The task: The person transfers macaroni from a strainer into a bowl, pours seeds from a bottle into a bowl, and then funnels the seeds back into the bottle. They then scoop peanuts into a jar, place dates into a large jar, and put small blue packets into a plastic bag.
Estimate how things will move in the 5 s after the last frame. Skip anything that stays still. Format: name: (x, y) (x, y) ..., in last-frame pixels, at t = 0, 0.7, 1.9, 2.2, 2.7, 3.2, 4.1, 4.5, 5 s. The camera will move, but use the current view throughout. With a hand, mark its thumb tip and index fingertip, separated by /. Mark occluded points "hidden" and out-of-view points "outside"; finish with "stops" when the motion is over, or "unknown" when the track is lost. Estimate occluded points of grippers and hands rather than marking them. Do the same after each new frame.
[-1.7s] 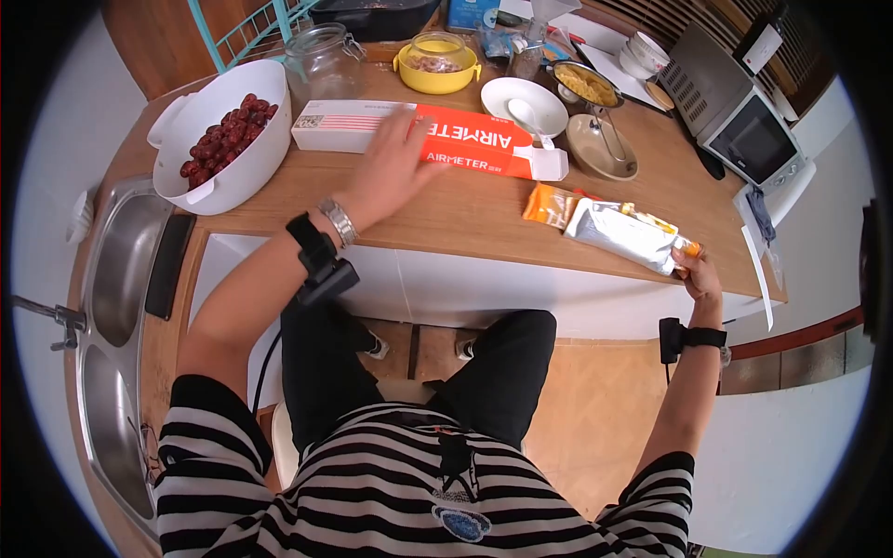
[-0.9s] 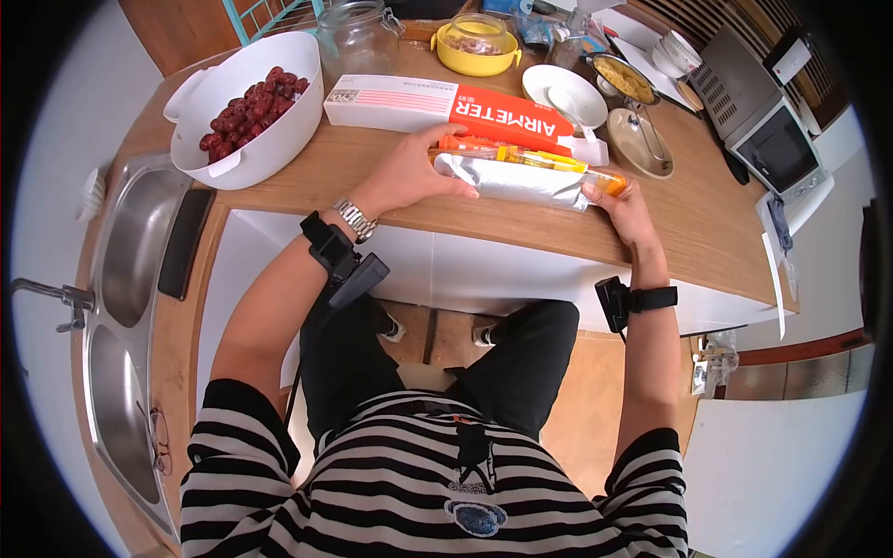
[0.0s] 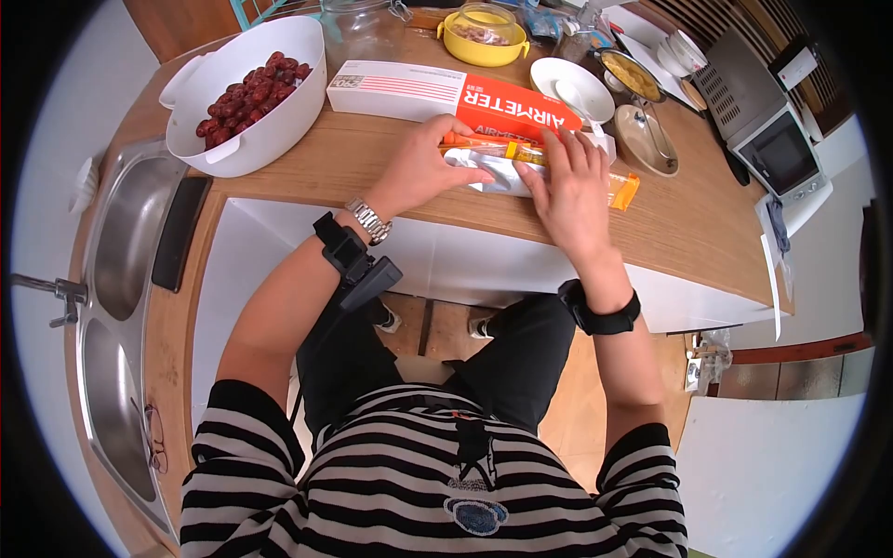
bunch of silver and orange food packets: (532, 167) (534, 167) (533, 169) (532, 170) (533, 171) (531, 169) (576, 192) (604, 208) (628, 220)
right hand: (527, 166)/(552, 130) (562, 160)/(557, 152) (549, 146)/(549, 138) (571, 165)/(567, 146) (582, 173)/(581, 162) (578, 160)/(584, 140) (533, 200)/(533, 147) (571, 214)/(572, 158) (600, 230)/(597, 191)

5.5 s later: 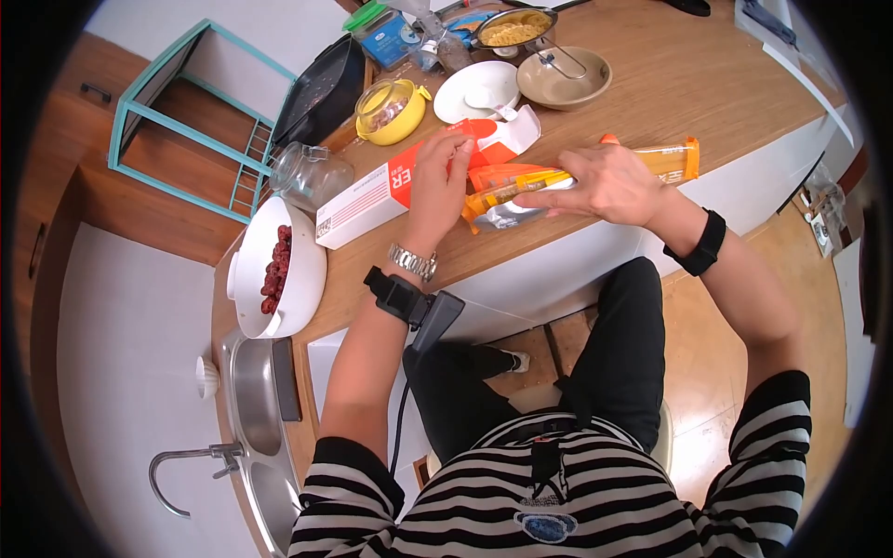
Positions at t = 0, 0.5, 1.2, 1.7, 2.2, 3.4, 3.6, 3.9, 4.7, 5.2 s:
red and white AIRMETER box: (406, 179) (408, 186) (410, 205) (408, 206) (405, 206) (409, 206) stops
bunch of silver and orange food packets: (576, 183) (605, 154) (597, 176) (591, 183) (588, 178) (583, 179) (583, 177) (572, 177) (568, 183) (524, 190)
left hand: (464, 144)/(464, 141) (486, 183)/(490, 163) (488, 224)/(499, 214) (491, 227)/(499, 217) (496, 203)/(488, 182) (492, 187)/(475, 160) (485, 183)/(468, 162) (483, 184)/(466, 163) (488, 224)/(452, 170) (486, 223)/(450, 170)
right hand: (556, 215)/(520, 203) (596, 177)/(569, 148) (575, 194)/(545, 172) (571, 209)/(535, 190) (570, 200)/(531, 177) (541, 195)/(504, 174) (539, 191)/(507, 175) (529, 191)/(495, 177) (511, 187)/(503, 148) (540, 206)/(529, 167)

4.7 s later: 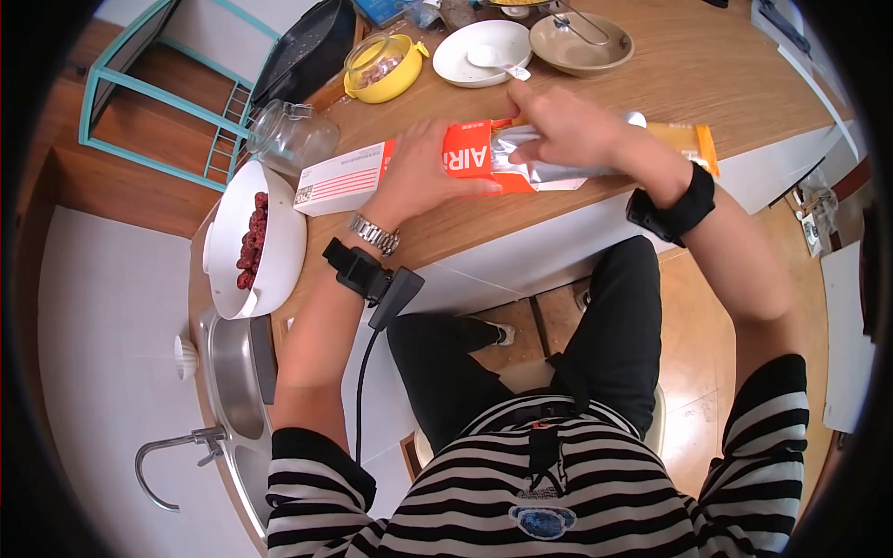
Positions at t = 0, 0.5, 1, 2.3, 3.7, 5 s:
red and white AIRMETER box: (400, 169) (390, 172) (387, 171) (384, 172) (383, 175) (393, 172)
bunch of silver and orange food packets: (586, 153) (540, 157) (533, 154) (525, 155) hidden hidden
left hand: (495, 192)/(455, 131) (493, 191)/(453, 131) (492, 196)/(450, 135) (491, 198)/(446, 136) (503, 170)/(458, 134) (499, 176)/(489, 124)
right hand: (524, 153)/(516, 110) (558, 176)/(547, 132) (546, 158)/(543, 125) (508, 169)/(498, 142) (518, 149)/(504, 134) (501, 134)/(513, 133)

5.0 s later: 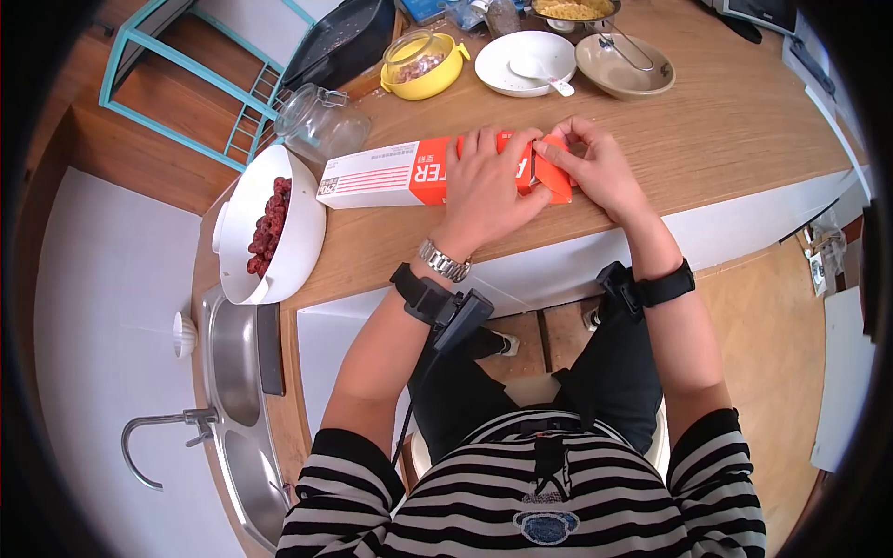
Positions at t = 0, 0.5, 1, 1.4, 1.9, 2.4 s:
red and white AIRMETER box: (430, 172) (428, 172) (426, 173) (426, 173) (420, 176) (449, 190)
left hand: (536, 188)/(533, 135) (548, 189)/(536, 134) (530, 174)/(521, 132) (531, 177)/(521, 131) (520, 172)/(501, 121) (493, 183)/(475, 130)
right hand: (543, 147)/(554, 147) (540, 154)/(548, 144) (545, 163)/(544, 135) (546, 170)/(538, 135) (529, 185)/(522, 142) (540, 228)/(556, 181)

